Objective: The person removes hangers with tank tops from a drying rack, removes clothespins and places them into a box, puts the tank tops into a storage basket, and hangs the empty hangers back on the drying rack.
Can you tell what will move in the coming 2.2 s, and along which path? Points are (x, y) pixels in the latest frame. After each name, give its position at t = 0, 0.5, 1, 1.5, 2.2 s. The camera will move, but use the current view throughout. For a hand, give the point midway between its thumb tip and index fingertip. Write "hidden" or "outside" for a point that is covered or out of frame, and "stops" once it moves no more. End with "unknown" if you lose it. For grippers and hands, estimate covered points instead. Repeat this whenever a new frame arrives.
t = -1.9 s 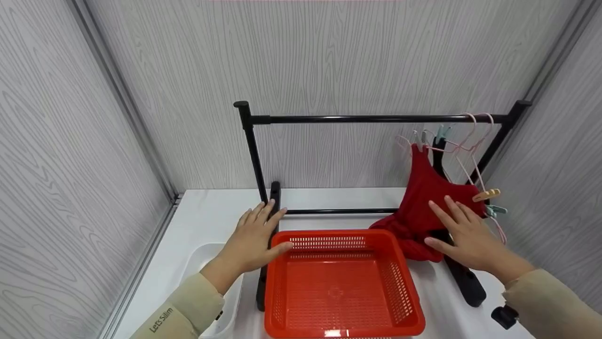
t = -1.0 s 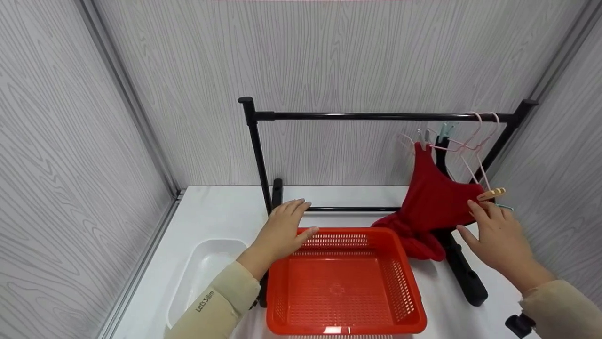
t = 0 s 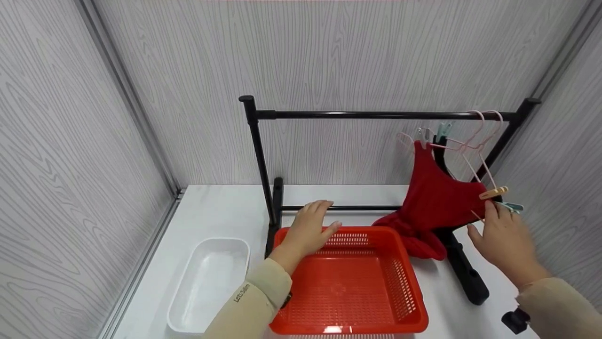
gray clothespin: (423, 137) (423, 137) (425, 136) (419, 137) (406, 139)
left hand: (332, 208) (336, 202) (342, 198) (349, 201) (359, 202)
right hand: (473, 210) (474, 203) (477, 201) (477, 201) (481, 199)

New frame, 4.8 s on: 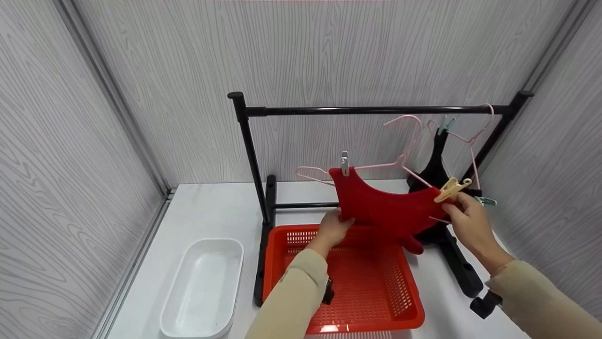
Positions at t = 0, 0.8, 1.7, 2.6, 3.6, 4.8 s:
red tank top: (386, 211) (384, 206) (381, 204) (369, 216) stops
pink wire hanger: (402, 160) (408, 154) (412, 147) (398, 162) stops
gray clothespin: (344, 163) (349, 155) (353, 146) (341, 167) stops
left hand: (349, 210) (337, 189) (340, 207) (336, 239) (328, 234) (333, 220)

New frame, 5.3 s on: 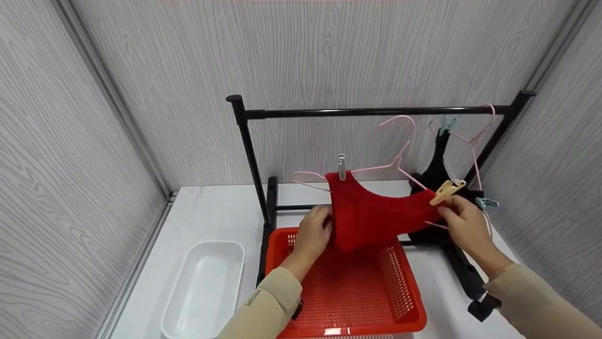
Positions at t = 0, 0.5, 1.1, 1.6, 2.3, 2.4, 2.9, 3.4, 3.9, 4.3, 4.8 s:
red tank top: (371, 218) (371, 219) (375, 220) (366, 224) (360, 235) stops
left hand: (328, 213) (332, 209) (337, 209) (334, 229) (323, 234) (322, 230) (324, 229) (318, 226) (318, 220) (322, 215) (327, 218)

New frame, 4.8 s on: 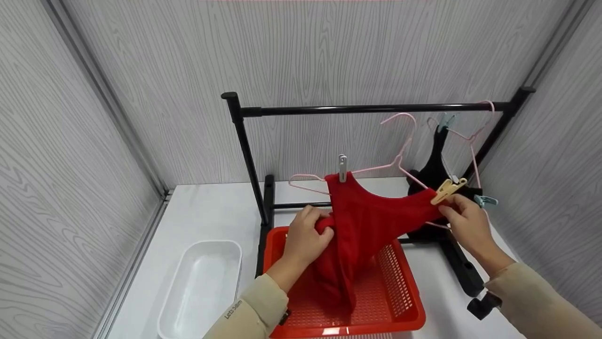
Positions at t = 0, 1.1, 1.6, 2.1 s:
red tank top: (360, 232) (361, 245) stops
pink wire hanger: (398, 161) (386, 173) stops
gray clothespin: (342, 169) (332, 184) stops
yellow clothespin: (448, 191) (438, 197) stops
left hand: (325, 217) (315, 245) (322, 223) (322, 197)

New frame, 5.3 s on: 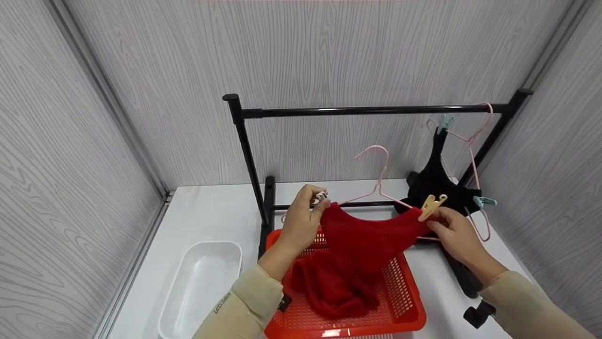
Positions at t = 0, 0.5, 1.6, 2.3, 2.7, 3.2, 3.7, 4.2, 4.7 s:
gray clothespin: (320, 197) (311, 198) (264, 226) (233, 247) (222, 254) (220, 268) (221, 271) (225, 273) (227, 274)
left hand: (324, 192) (316, 192) (267, 220) (235, 240) (224, 246) (221, 259) (220, 264) (221, 267) (221, 271)

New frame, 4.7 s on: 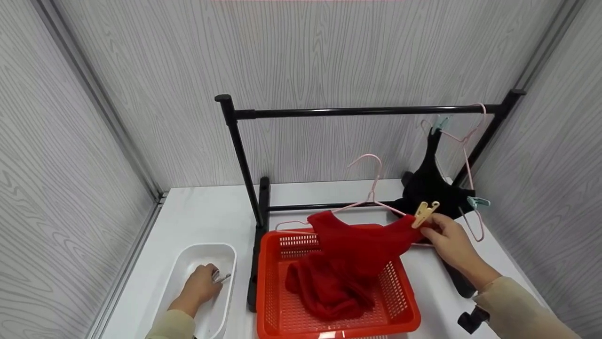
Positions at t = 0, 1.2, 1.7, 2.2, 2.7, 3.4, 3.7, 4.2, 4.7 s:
red tank top: (349, 259) (349, 260) (349, 260) (349, 261) (348, 260) (346, 260) (346, 261) (353, 267) (357, 272)
pink wire hanger: (371, 197) (370, 198) (370, 198) (370, 198) (367, 199) (362, 201) (360, 201) (359, 199) (355, 194)
yellow clothespin: (424, 214) (424, 215) (423, 215) (423, 216) (420, 216) (416, 216) (414, 216) (411, 216) (407, 217)
left hand: (215, 273) (212, 271) (216, 260) (226, 237) (244, 221) (294, 201) (317, 198) (358, 203) (377, 204)
right hand: (415, 222) (415, 224) (414, 224) (414, 224) (412, 225) (408, 224) (406, 224) (403, 224) (400, 225)

